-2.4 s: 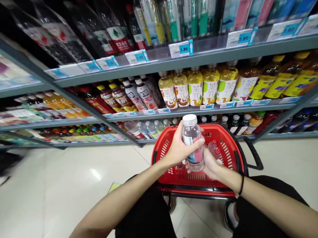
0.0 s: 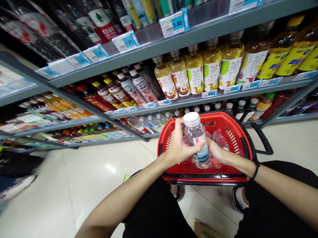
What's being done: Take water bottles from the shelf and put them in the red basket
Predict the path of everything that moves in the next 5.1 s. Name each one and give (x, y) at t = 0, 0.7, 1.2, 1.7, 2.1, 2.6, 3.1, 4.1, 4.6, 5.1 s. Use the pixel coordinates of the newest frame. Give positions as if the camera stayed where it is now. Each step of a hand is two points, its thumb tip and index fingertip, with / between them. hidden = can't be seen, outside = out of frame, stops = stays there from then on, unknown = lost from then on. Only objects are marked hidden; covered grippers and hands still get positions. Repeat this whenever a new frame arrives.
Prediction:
clear white-capped bottle with pink and blue label: (197, 141) (196, 141) (197, 141) (196, 142) (196, 143) (196, 142) (195, 145) (194, 140) (191, 137) (194, 137)
left hand: (203, 142)/(190, 126) (205, 145)/(191, 128) (203, 145)/(192, 127) (203, 139)/(192, 125) (202, 138)/(191, 124) (202, 134)/(191, 124) (205, 139)/(193, 126) (199, 132)/(190, 119) (193, 124)/(190, 120) (194, 136)/(189, 130)

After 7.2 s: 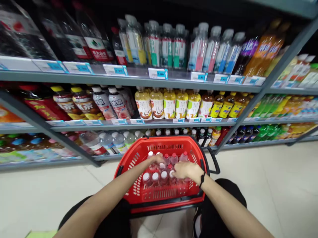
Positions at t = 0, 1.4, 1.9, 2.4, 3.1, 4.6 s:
clear white-capped bottle with pink and blue label: (200, 48) (200, 48) (209, 20) (177, 153) (171, 157) (172, 155)

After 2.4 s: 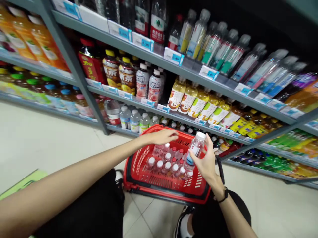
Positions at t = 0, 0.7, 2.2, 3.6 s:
right hand: (192, 148)/(209, 132) (198, 149)/(199, 139) (188, 150)/(179, 157) (187, 152)/(179, 160)

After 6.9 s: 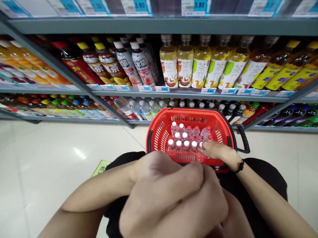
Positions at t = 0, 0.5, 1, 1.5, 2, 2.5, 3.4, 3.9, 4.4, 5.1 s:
clear white-capped bottle with pink and blue label: hidden outside outside outside outside hidden (194, 121) (191, 131) stops

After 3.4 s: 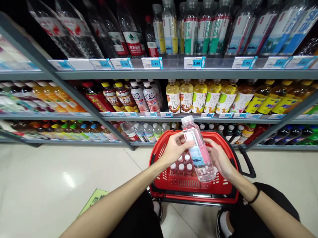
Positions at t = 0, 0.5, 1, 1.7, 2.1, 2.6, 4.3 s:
clear white-capped bottle with pink and blue label: (198, 149) (195, 157) (196, 159) (196, 158) (196, 158) (201, 164) (196, 155)
left hand: (195, 144)/(193, 137) (204, 160)/(197, 148) (203, 162)/(198, 151) (204, 160)/(198, 150) (204, 161)/(199, 150) (209, 170)/(202, 152) (206, 161)/(196, 143)
right hand: (206, 144)/(197, 142) (198, 155)/(185, 164) (197, 157)/(183, 163) (198, 157)/(184, 164) (198, 157)/(184, 164) (195, 159)/(182, 177) unknown

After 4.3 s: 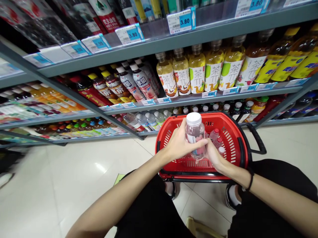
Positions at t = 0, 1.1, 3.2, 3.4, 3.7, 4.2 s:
clear white-capped bottle with pink and blue label: (196, 137) (193, 136) (186, 138) (188, 138) (185, 137) (177, 140)
left hand: (208, 142)/(196, 125) (205, 134)/(198, 120) (192, 128)/(194, 121) (186, 119)/(191, 124) (189, 128)/(185, 127) (179, 139)/(174, 135)

